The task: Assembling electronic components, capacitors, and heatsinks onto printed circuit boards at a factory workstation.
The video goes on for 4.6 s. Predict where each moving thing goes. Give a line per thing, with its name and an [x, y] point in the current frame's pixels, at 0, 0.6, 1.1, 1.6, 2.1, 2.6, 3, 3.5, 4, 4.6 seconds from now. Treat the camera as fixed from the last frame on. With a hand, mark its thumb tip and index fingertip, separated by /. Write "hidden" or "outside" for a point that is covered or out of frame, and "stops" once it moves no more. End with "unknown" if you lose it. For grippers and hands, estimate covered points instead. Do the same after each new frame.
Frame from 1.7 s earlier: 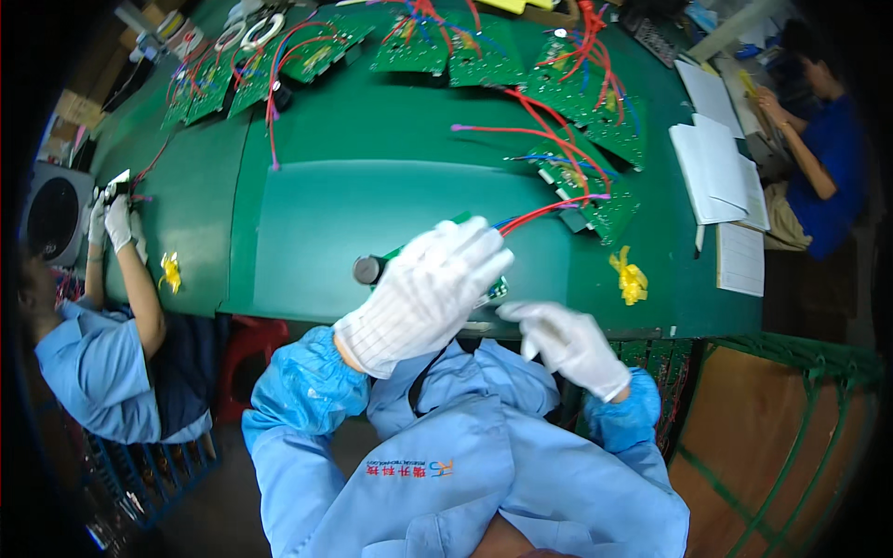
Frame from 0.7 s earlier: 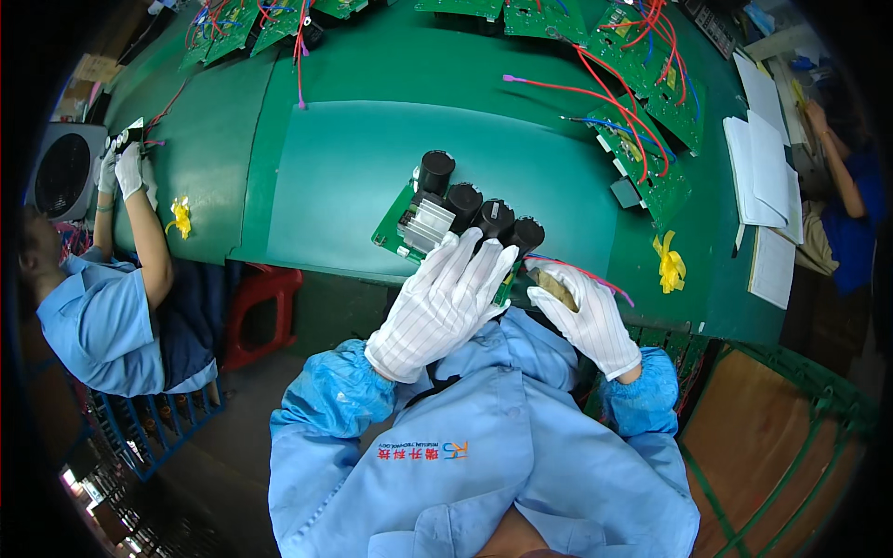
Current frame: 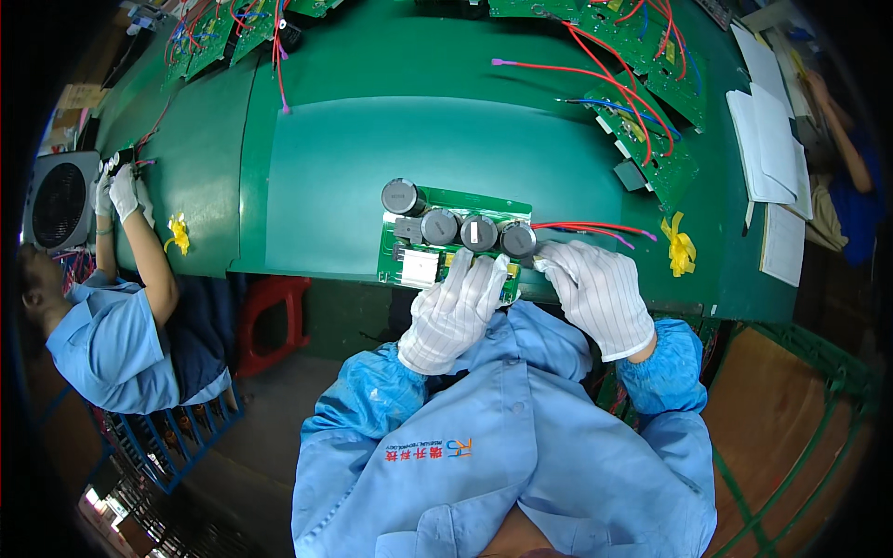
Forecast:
tweezers with tape-wrapped handle: [554, 268] [557, 267] [562, 265] [561, 267] [555, 264] [549, 261] [544, 259] hidden hidden [710, 279]
strip of yellow tape: [470, 261] [470, 261] [470, 261] [470, 261] [470, 261] [478, 266] [497, 261] [581, 223] [679, 251] [676, 246]
left hand: [478, 286]/[500, 259] [489, 289]/[503, 269] [490, 290]/[507, 273] [493, 292]/[504, 267] [487, 292]/[496, 266] [486, 293]/[496, 263] [498, 287]/[505, 270] [501, 290]/[501, 276] [496, 292]/[494, 274] [500, 318]/[489, 308]
right hand: [548, 265]/[547, 252] [551, 265]/[547, 253] [553, 263]/[552, 249] [550, 268]/[547, 259] [543, 263]/[545, 262] [509, 269]/[538, 251] [513, 272]/[547, 262] [617, 234]/[627, 262] [687, 262]/[694, 295] [695, 260]/[711, 246]

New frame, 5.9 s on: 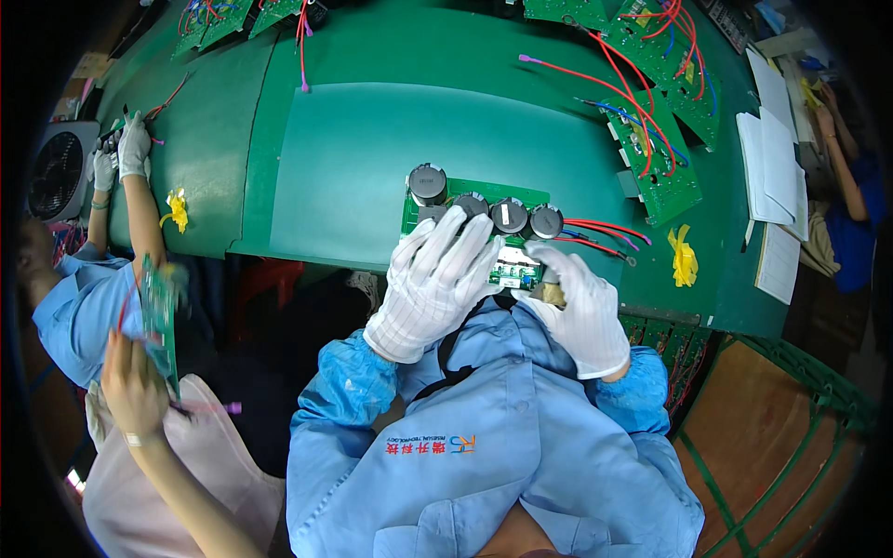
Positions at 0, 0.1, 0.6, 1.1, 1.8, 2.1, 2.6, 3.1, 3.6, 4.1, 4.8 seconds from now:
tweezers with tape-wrapped handle: [547, 293] [563, 287] [570, 280] [585, 274] [568, 277] [569, 276] [570, 277] [569, 277] [568, 278] [564, 276] [572, 275]
left hand: [492, 284]/[490, 241] [494, 289]/[475, 222] [480, 294]/[399, 210] [340, 237]/[384, 190] [395, 240]/[390, 196] [394, 244]/[391, 200] [394, 243]/[392, 199] [393, 243]/[390, 200] [396, 247]/[385, 199] [398, 247]/[391, 199] [398, 245]/[395, 200]
right hand: [535, 292]/[540, 248] [548, 288]/[559, 247] [569, 287]/[566, 257] [555, 272]/[563, 253] [546, 275]/[551, 255] [547, 276]/[550, 255] [547, 276]/[549, 254] [545, 276]/[548, 254] [545, 276]/[548, 255] [545, 275]/[550, 255] [548, 275]/[556, 270]

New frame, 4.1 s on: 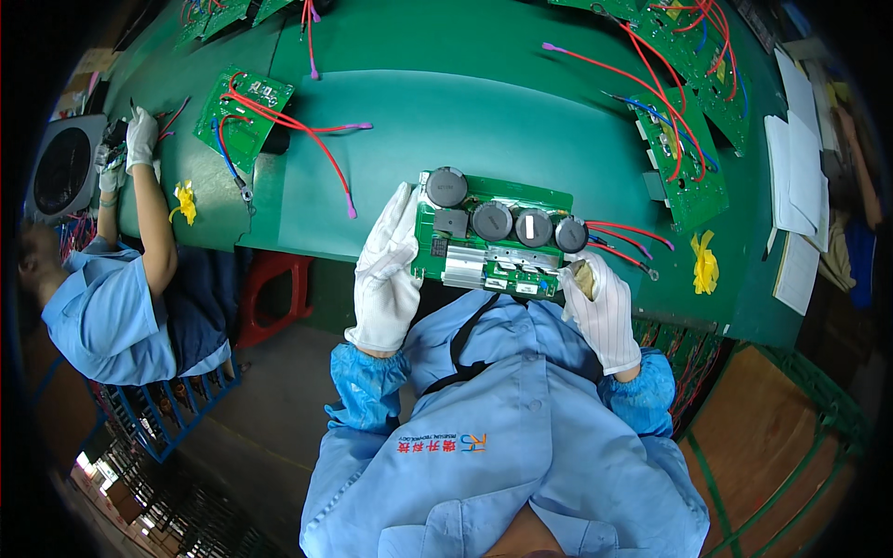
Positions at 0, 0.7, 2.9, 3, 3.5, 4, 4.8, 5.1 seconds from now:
left hand: [409, 246]/[403, 193] [409, 244]/[407, 195] [413, 247]/[401, 191] [413, 246]/[401, 189] [388, 240]/[385, 200] [408, 242]/[404, 194] [404, 255]/[426, 201] [402, 252]/[423, 203]

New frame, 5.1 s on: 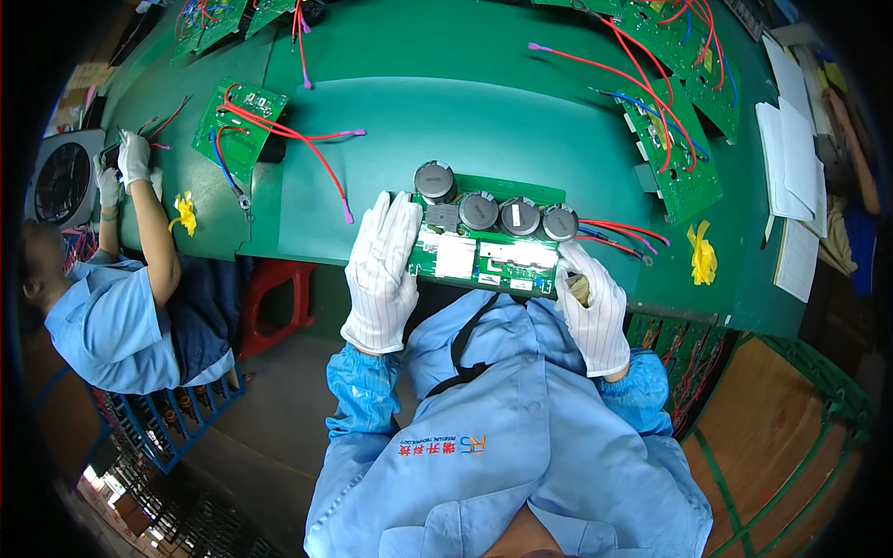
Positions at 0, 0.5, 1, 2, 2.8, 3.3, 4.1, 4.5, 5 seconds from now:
green circuit board with capacitors and wires: [487, 234] [488, 234] [491, 237] [493, 219] [491, 218] [446, 240] [278, 225] [287, 195] [290, 189]
green circuit board with capacitors and wires: [240, 130] [240, 130] [240, 130] [240, 130] [240, 130] [240, 130] [240, 130] [240, 130] [249, 84]
tweezers with tape-wrapped handle: [578, 287] [576, 288] [595, 271] [602, 200] [602, 196] [544, 204] [444, 224] [331, 92] [390, 24]
left hand: [399, 255]/[418, 205] [393, 259]/[419, 209] [409, 257]/[420, 216] [406, 166]/[417, 191] [423, 171]/[424, 194] [362, 215]/[386, 204] [227, 242]/[244, 231] [239, 199]/[252, 198] [244, 189]/[261, 200]
right hand: [558, 285]/[568, 247] [558, 290]/[563, 256] [565, 273]/[573, 239] [573, 195]/[572, 212] [576, 194]/[576, 212] [632, 190]/[606, 182] [411, 222]/[406, 226] [298, 101]/[309, 82] [258, 57]/[275, 39]

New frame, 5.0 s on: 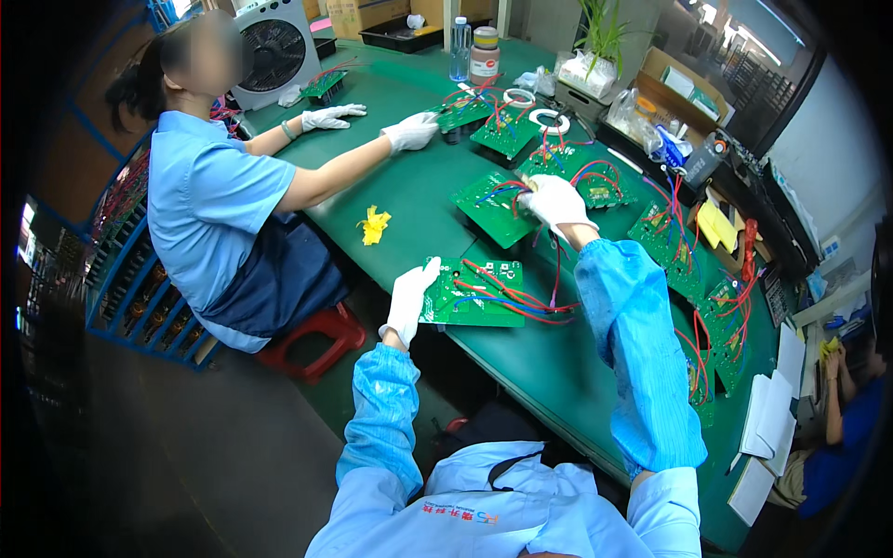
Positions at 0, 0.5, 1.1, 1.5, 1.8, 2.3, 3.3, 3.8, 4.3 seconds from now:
green circuit board with capacitors and wires: [472, 293] [457, 262] [447, 248] stops
green circuit board with capacitors and wires: [502, 206] [638, 278] [632, 367] [611, 379] [612, 372] [573, 417] [570, 431] stops
tweezers with tape-wrapped handle: [635, 271] [715, 276] [684, 399] [660, 407] [604, 443] [562, 479] [558, 488] stops
left hand: [439, 261]/[439, 279] [405, 251]/[425, 250] [402, 291]/[395, 279] [583, 367]/[588, 342] [562, 371]/[585, 350] [530, 414]/[539, 369] [519, 441]/[530, 436] stops
right hand: [522, 197]/[532, 195] [680, 274]/[685, 259] [654, 390]/[661, 368] [646, 402]/[644, 380] [610, 434]/[624, 414] [562, 473]/[570, 465] [553, 492]/[564, 483] stops

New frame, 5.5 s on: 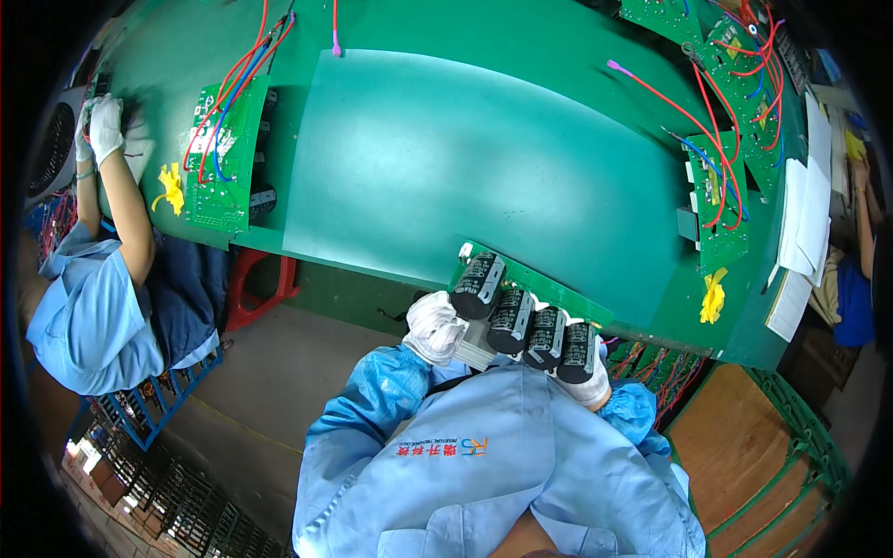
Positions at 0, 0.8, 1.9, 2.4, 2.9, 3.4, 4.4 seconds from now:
green circuit board with capacitors and wires: [527, 314] [519, 305] [519, 293] [520, 292] stops
left hand: [464, 321]/[458, 322] [462, 311]/[457, 302] [475, 312]/[458, 312] [470, 318]/[458, 315] [468, 317]/[451, 314] [464, 318]/[444, 306] [459, 308]/[455, 294]

